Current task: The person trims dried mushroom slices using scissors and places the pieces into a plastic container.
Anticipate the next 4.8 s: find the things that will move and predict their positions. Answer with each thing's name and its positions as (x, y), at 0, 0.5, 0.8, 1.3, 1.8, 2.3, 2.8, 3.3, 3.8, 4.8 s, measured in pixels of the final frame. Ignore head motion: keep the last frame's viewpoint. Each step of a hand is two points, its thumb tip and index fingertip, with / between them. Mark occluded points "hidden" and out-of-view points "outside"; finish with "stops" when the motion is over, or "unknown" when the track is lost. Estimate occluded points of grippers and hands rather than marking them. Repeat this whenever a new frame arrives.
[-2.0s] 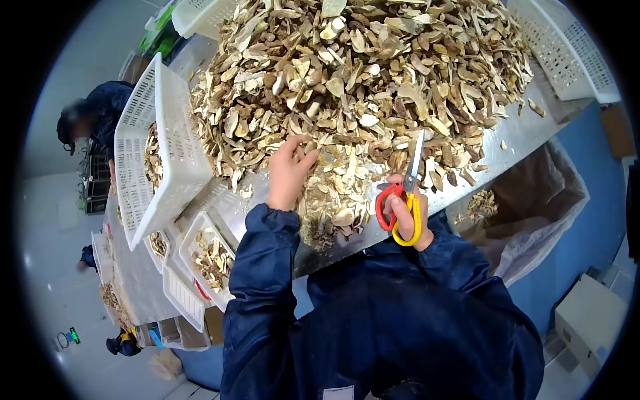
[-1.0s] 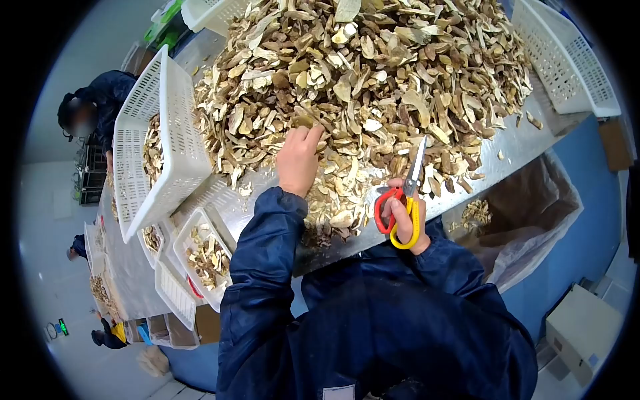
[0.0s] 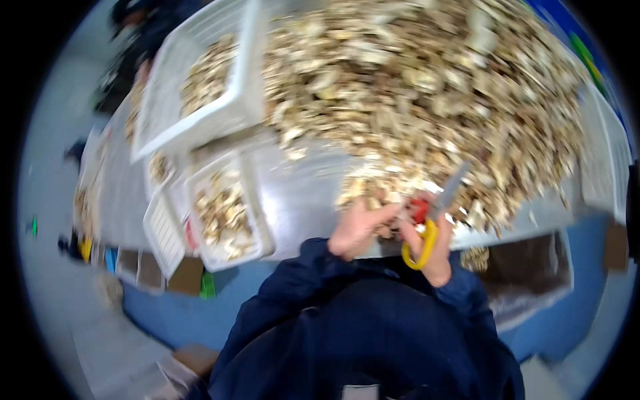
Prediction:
scissors with red and yellow handles: (432, 214) (454, 222) (450, 234) (454, 226) stops
small curved mushroom slice: hidden hidden hidden hidden (329, 145) (325, 148) (324, 156) (204, 190) hidden hidden
left hand: (396, 203)/(390, 199) (225, 223)/(205, 208) (350, 170)/(357, 160) (375, 154)/(383, 138) (343, 147)/(342, 144) (313, 151)/(325, 138) (305, 153)/(319, 139) (212, 186)/(201, 175) (358, 155)/(358, 144) (347, 145)/(349, 147)
right hand: (399, 222)/(416, 193) (435, 220)/(445, 202) (432, 229)/(441, 212) (437, 224)/(443, 209) stops

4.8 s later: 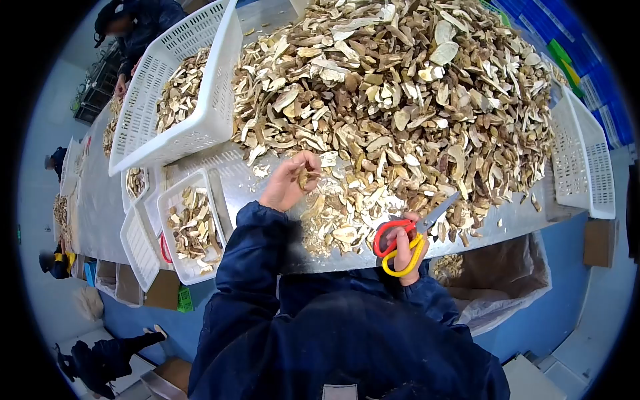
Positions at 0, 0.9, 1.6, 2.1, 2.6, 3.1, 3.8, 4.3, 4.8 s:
scissors with red and yellow handles: (417, 229) (417, 229) (416, 231) (417, 230) (417, 230) (417, 229) (416, 229) (371, 247) (365, 247)
small bunch of dried mushroom slices: (303, 178) (333, 173) (330, 176) (348, 178) (326, 167) (306, 177) (342, 176) (349, 195) (341, 204)
left hand: (308, 159)/(311, 161) (339, 181)/(336, 174) (337, 181)/(337, 178) (357, 185)/(367, 175) (340, 171)/(342, 165) (314, 154)/(317, 155) (338, 180)/(337, 171) (340, 198)/(338, 192) (339, 217)/(337, 201)
right hand: (401, 230)/(406, 215) (400, 231)/(406, 215) (400, 231)/(406, 215) (401, 230)/(405, 215) (401, 231)/(405, 216) (400, 230)/(405, 214) (401, 230)/(405, 214) (361, 270)/(358, 244) (350, 265)/(356, 240)

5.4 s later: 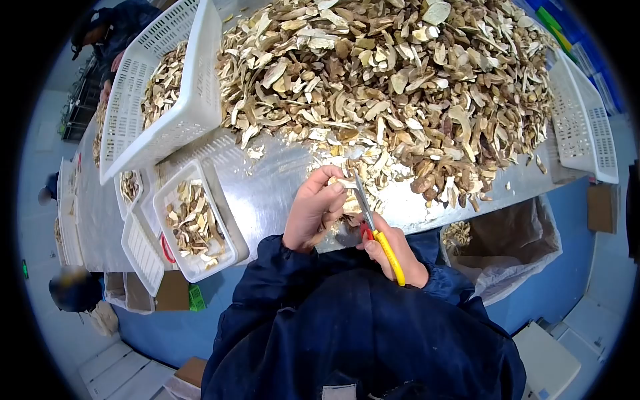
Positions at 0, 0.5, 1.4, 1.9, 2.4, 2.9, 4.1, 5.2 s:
scissors with red and yellow handles: (371, 226) (378, 220) (417, 201) (428, 201) (426, 205) (421, 203) (392, 215) (422, 198)
small bunch of dried mushroom slices: (343, 184) (267, 188) hidden hidden hidden hidden hidden hidden
pale mushroom slice: hidden hidden hidden hidden (361, 145) (355, 127) (328, 180) hidden
left hand: (339, 185)/(341, 178) (261, 193)/(266, 187) (348, 203)/(361, 182) (380, 145)/(387, 133) (370, 156)/(370, 151) (366, 135)/(366, 131) (321, 164)/(329, 161) (371, 147)/(365, 144)
right hand: (360, 243)/(359, 222) (371, 237)/(364, 225) (425, 207)/(396, 201) (412, 216)/(400, 194) (416, 213)/(405, 194) (408, 214)/(400, 194) (393, 226)/(374, 216) (422, 206)/(401, 196)

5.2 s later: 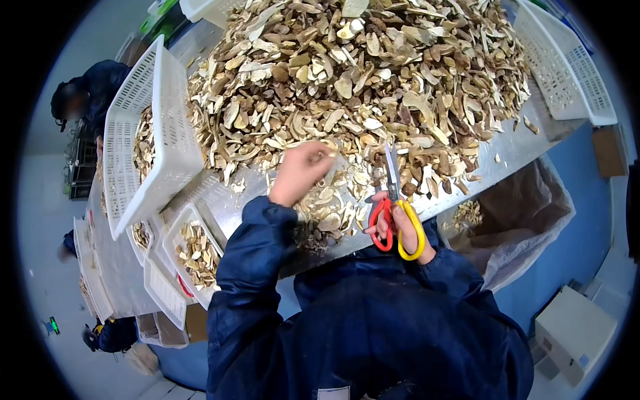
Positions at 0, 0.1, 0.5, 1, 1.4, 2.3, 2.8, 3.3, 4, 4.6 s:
scissors with red and yellow handles: (394, 197) (395, 197) (395, 200) (386, 204) (371, 223) (358, 229) (372, 199) (385, 196) (359, 221) (365, 206)
tan and cream mushroom slice: hidden hidden hidden (306, 153) (324, 172) (320, 196) (239, 224) hidden hidden hidden
white mushroom slice: hidden hidden hidden hidden hidden hidden hidden hidden (314, 182) (270, 183)
left hand: (332, 159)/(328, 157) (300, 148)/(304, 148) (333, 154)/(334, 142) (298, 154)/(307, 149) (317, 179)/(313, 166) (322, 197)/(320, 189) (240, 227)/(246, 223) (254, 192)/(253, 178) (308, 190)/(314, 194) (272, 179)/(277, 179)
right hand: (394, 206)/(375, 199) (394, 208)/(374, 198) (394, 211)/(375, 200) (378, 218)/(368, 204) (355, 247)/(363, 214) (348, 248)/(349, 225) (376, 209)/(354, 198) (384, 212)/(365, 190) (346, 249)/(351, 214) (370, 218)/(348, 210)

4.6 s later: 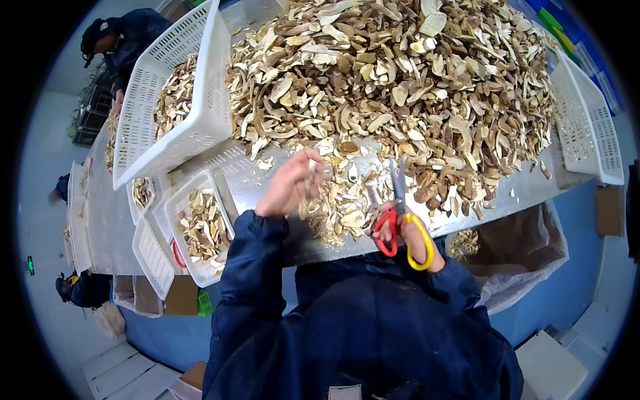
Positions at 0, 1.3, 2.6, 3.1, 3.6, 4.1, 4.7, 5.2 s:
scissors with red and yellow handles: (401, 209) (407, 206) (385, 230) (374, 237) (391, 218) (420, 209) stops
white mushroom slice: (312, 166) (313, 183) (324, 215) (326, 223) (269, 218) hidden hidden hidden
left hand: (315, 162)/(320, 163) (308, 158)/(325, 145) (345, 197)/(347, 195) (339, 203)/(339, 201) (282, 202)/(292, 199) (203, 221)/(190, 203) (325, 147)/(314, 139) (314, 146)/(313, 139)
right hand: (407, 220)/(381, 209) (405, 215)/(386, 205) (368, 253)/(387, 209) (360, 256)/(372, 219) (386, 231)/(377, 210) (414, 222)/(405, 193) stops

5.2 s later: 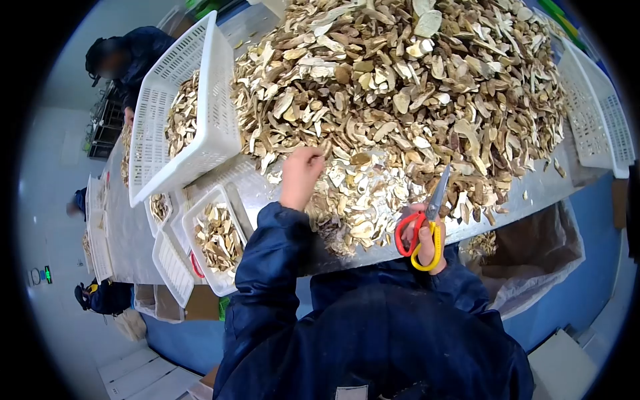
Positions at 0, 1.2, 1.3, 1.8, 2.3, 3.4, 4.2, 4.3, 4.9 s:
scissors with red and yellow handles: (430, 216) (428, 216) (429, 216) (429, 215) (428, 216) (395, 231) (390, 244) (385, 249) (390, 249)
small brown mushroom piece: hidden hidden hidden hidden (278, 154) (350, 210) (339, 229) (342, 227) (340, 233)
left hand: (320, 159)/(318, 152) (287, 157)/(292, 156) (302, 154)/(296, 148) (299, 173)/(301, 172) (291, 148)/(284, 154) (345, 213)/(352, 202) (341, 237)/(347, 229) (343, 235)/(349, 226) (341, 242)/(346, 233)
right hand: (421, 228)/(413, 206) (421, 228)/(412, 206) (422, 228)/(412, 206) (421, 226)/(412, 205) (419, 226)/(411, 205) (382, 253)/(397, 215) (377, 273)/(386, 230) (377, 283)/(383, 233) (383, 280)/(387, 235)

